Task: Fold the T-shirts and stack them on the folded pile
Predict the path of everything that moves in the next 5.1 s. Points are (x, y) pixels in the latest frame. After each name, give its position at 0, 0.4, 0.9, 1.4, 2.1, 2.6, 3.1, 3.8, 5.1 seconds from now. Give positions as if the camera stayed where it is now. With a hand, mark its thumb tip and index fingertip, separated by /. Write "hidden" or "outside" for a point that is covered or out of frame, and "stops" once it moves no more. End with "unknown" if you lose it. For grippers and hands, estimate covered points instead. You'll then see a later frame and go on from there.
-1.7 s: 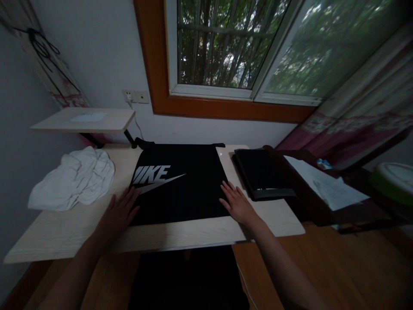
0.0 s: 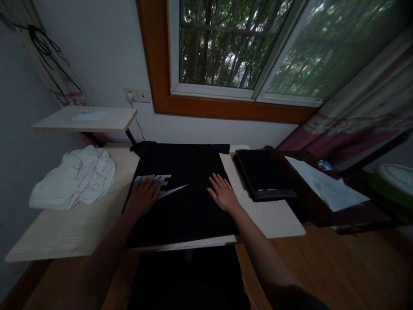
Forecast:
black Nike T-shirt: (184, 177) (184, 185) (183, 201) (182, 212) (180, 225) (178, 224) (173, 223) (175, 224) (169, 223)
left hand: (158, 192)/(162, 180) (157, 204)/(161, 189) (152, 205)/(152, 204) (148, 200)/(146, 204) (173, 180)/(172, 170) (162, 179)/(160, 169) (154, 178)/(154, 170) (149, 176)/(153, 171) (153, 177)/(153, 167)
right hand: (209, 189)/(209, 178) (212, 199)/(211, 187) (217, 196)/(217, 194) (217, 195)/(218, 200) (188, 184)/(188, 174) (205, 175)/(205, 168) (213, 173)/(210, 167) (216, 173)/(212, 168) (225, 173)/(224, 169)

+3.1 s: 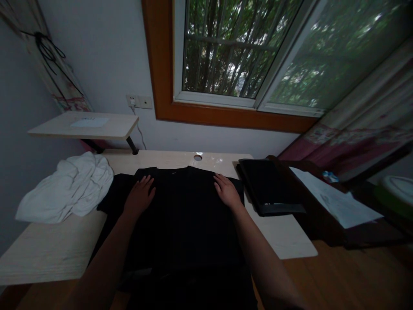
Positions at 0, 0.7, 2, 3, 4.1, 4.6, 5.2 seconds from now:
left hand: (154, 189)/(154, 180) (148, 186)/(153, 181) (153, 187)/(153, 176) (165, 190)/(168, 182) (203, 190)/(206, 186) (200, 191)/(199, 173) (189, 180)/(186, 169)
right hand: (216, 183)/(213, 177) (219, 184)/(215, 178) (229, 184)/(227, 179) (235, 183)/(241, 175) (224, 186)/(222, 184) (223, 187)/(220, 186) (218, 197)/(218, 196)

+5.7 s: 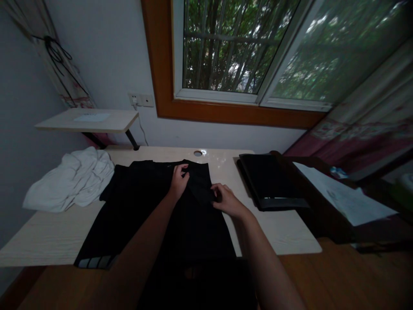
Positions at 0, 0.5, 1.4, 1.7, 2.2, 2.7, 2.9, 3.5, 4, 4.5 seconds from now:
left hand: (187, 173)/(188, 166) (188, 178)/(193, 172) (190, 180)/(193, 184) (189, 180)/(191, 184) (190, 182)/(186, 181) (181, 186)/(183, 178) (182, 186)/(188, 180) (185, 186)/(189, 176) (186, 187)/(188, 177) (149, 183)/(149, 173)
right hand: (215, 203)/(212, 190) (219, 199)/(216, 193) (219, 203)/(214, 201) (215, 198)/(212, 199) (215, 200)/(212, 201) (214, 202)/(209, 199) (210, 197)/(205, 193) (190, 178)/(197, 168) (194, 183)/(200, 172) (196, 183)/(200, 173)

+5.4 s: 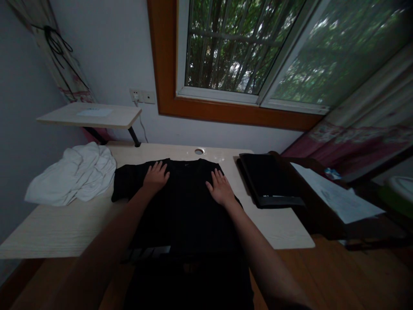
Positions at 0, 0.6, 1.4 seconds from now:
left hand: (168, 173)/(166, 165) (167, 168)/(165, 160) (135, 172)/(136, 163)

